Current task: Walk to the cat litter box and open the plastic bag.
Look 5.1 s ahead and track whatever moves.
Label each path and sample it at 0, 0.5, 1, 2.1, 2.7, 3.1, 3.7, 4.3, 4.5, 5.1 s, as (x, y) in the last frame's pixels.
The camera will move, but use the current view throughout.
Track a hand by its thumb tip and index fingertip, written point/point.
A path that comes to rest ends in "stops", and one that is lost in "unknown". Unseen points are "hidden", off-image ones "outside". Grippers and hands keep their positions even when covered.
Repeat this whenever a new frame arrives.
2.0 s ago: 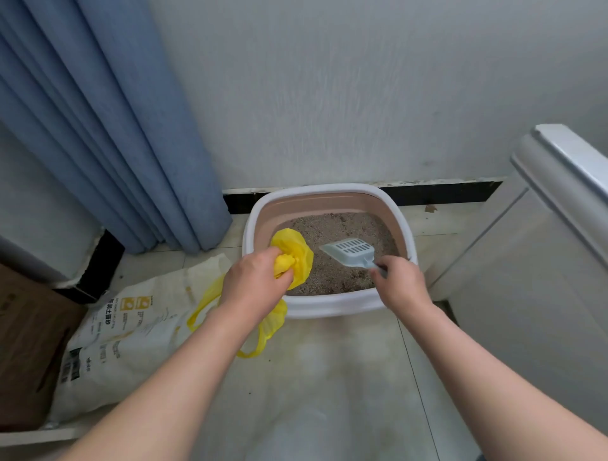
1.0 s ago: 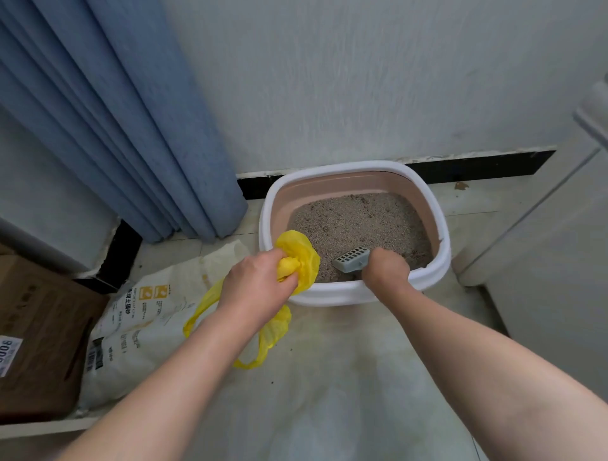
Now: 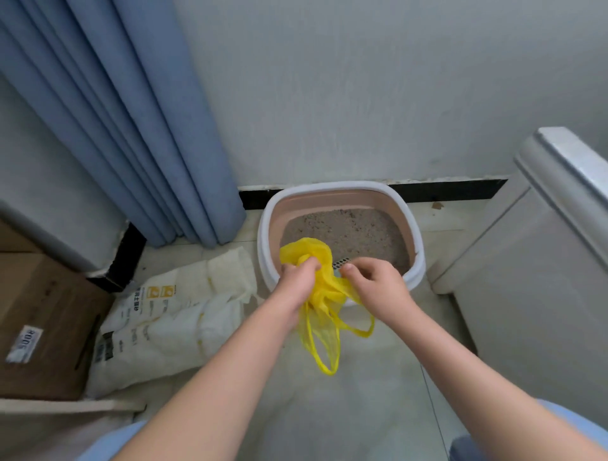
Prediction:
yellow plastic bag: (321, 290) (324, 272) (334, 249) (337, 315) (341, 353) (373, 344) (387, 349) (398, 337) (395, 337) (390, 341)
left hand: (322, 266)/(313, 270) (330, 257)/(325, 258) (305, 259)/(296, 241) (287, 273)/(283, 272) (311, 325)/(317, 318) (360, 362)/(362, 367) (365, 334)/(375, 325) (365, 359)/(376, 359) (361, 329)/(375, 322) (358, 362)/(367, 342)
right hand: (346, 267)/(347, 281) (334, 259)/(336, 253) (370, 255)/(362, 253) (375, 295)/(388, 302) (367, 333)/(369, 331) (405, 336)/(408, 346) (410, 340)/(418, 309) (413, 353)/(404, 329) (417, 360)/(411, 328) (411, 366)/(400, 316)

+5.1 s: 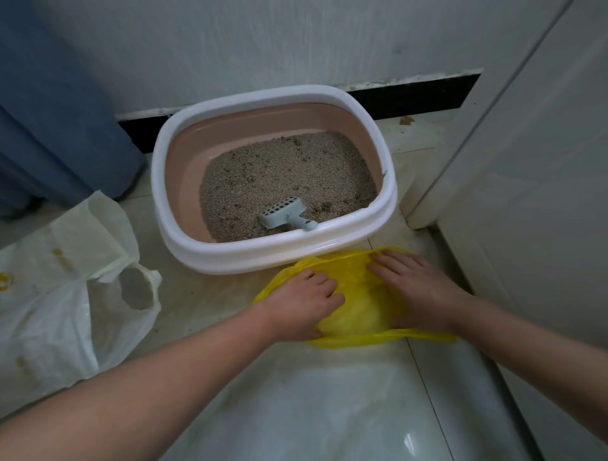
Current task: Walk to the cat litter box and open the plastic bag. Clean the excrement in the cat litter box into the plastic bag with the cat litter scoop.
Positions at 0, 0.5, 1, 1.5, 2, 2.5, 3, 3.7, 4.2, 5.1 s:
yellow plastic bag: (358, 299) (348, 304) (346, 320) (341, 306) stops
gray-blue slotted litter scoop: (286, 214) (286, 214) (286, 214) (286, 214) (286, 214) (286, 214) (286, 214) (282, 213) (287, 213) (295, 189)
left hand: (316, 336)/(327, 306) (321, 335)/(324, 264) (335, 353)/(346, 287) (319, 349)/(307, 272) (317, 348)/(303, 268) (311, 316)/(302, 269) (284, 240)/(276, 231) (258, 248)/(252, 240) (260, 246)/(249, 238) (264, 246)/(251, 244)
right hand: (388, 329)/(368, 264) (377, 337)/(367, 261) (365, 340)/(353, 267) (370, 346)/(366, 264) (369, 346)/(367, 264) (368, 300)/(370, 251) (359, 247)/(362, 225) (281, 228)/(289, 221) (292, 217)/(301, 217) (315, 195)/(318, 217)

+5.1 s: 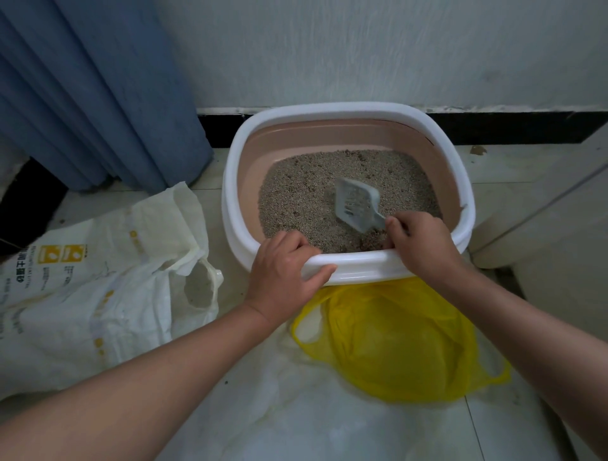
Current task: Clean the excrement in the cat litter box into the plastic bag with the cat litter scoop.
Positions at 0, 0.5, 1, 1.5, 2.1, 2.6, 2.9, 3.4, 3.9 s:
gray-blue slotted litter scoop: (360, 207) (355, 206) (382, 185) (424, 195) (422, 213) (397, 231) (330, 242) (298, 237) (313, 209)
left hand: (330, 263)/(315, 258) (329, 263)/(316, 257) (340, 262)/(316, 258) (355, 261)/(335, 254) stops
right hand: (389, 218)/(388, 242) (394, 217)/(386, 236) (428, 188)/(425, 195) (464, 172)/(459, 173) (443, 185)/(438, 188) (418, 205)/(419, 210) (352, 242)/(361, 252) (330, 239)/(335, 249) (351, 210)/(352, 226)

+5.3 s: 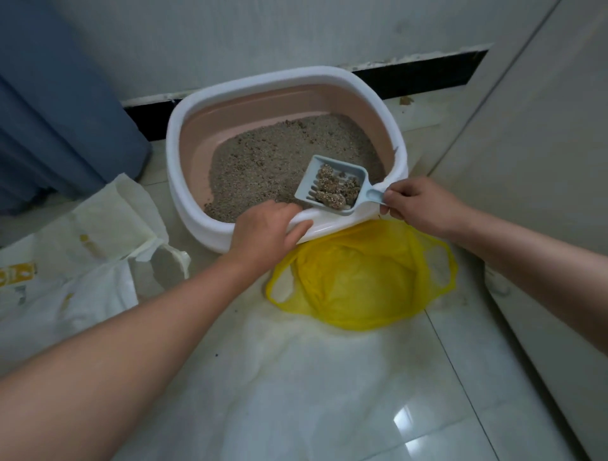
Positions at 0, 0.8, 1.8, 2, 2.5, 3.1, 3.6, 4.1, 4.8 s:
gray-blue slotted litter scoop: (337, 186) (364, 254) (363, 268) (360, 270) (363, 260) (334, 194) (324, 195) (306, 174) (289, 161)
left hand: (308, 219)/(293, 218) (318, 289)/(306, 271) (310, 300)/(304, 261) (309, 300)/(303, 261) (305, 291)/(295, 267) (260, 231)/(251, 221) (281, 217)/(251, 221) (281, 214)/(259, 222) (283, 214)/(259, 221)
right hand: (385, 193)/(384, 214) (411, 254)/(415, 273) (397, 267)/(410, 300) (396, 265)/(411, 299) (406, 256)/(417, 277) (370, 199)/(379, 216) (340, 180)/(361, 184) (320, 166)/(327, 171) (309, 162)/(318, 170)

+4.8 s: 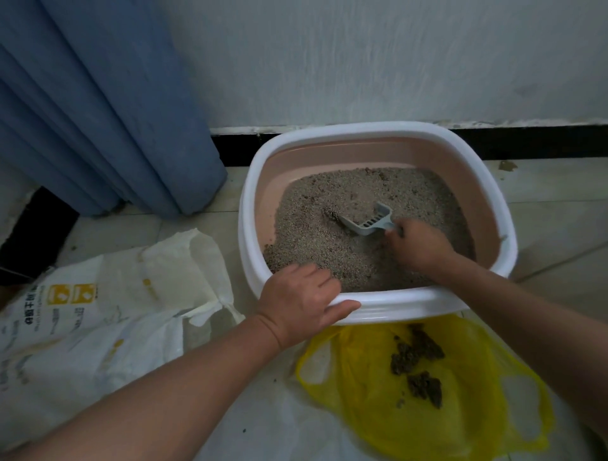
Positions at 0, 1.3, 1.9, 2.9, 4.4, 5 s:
gray-blue slotted litter scoop: (366, 220) (378, 175) (370, 174) (402, 176) (367, 172) (348, 204)
right hand: (389, 227)/(397, 236) (385, 188)/(387, 201) (386, 199)/(387, 209) (416, 194)/(419, 195) (377, 187)/(377, 203) (371, 202)/(385, 217)

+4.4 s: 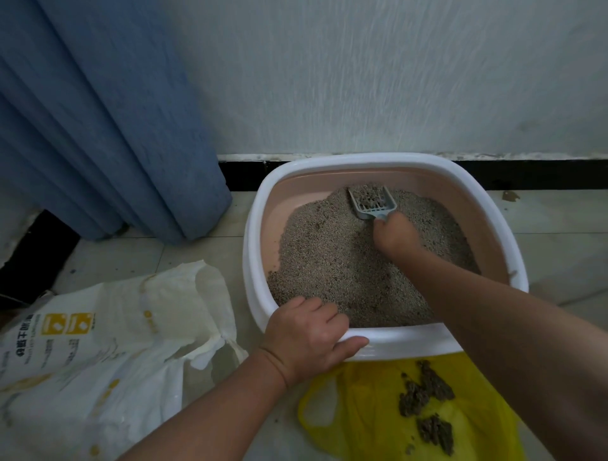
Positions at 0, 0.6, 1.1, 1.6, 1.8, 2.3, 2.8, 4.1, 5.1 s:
gray-blue slotted litter scoop: (372, 202) (354, 234) (317, 229) (297, 216) (304, 214) (301, 209) (298, 214) (410, 248) (457, 448)
left hand: (362, 329)/(331, 327) (362, 328)/(330, 327) (362, 327)/(331, 325) (363, 328)/(332, 327) (363, 327)/(330, 328) (364, 326)/(331, 327) (362, 326)/(331, 328) (360, 327)/(331, 323) (365, 372)/(360, 332)
right hand: (383, 216)/(383, 232) (378, 233)/(391, 248) (338, 230)/(347, 233) (309, 221)/(321, 227) (318, 222)/(325, 236) (315, 222)/(319, 227) (313, 227)/(318, 233) (443, 264)/(456, 276) outside

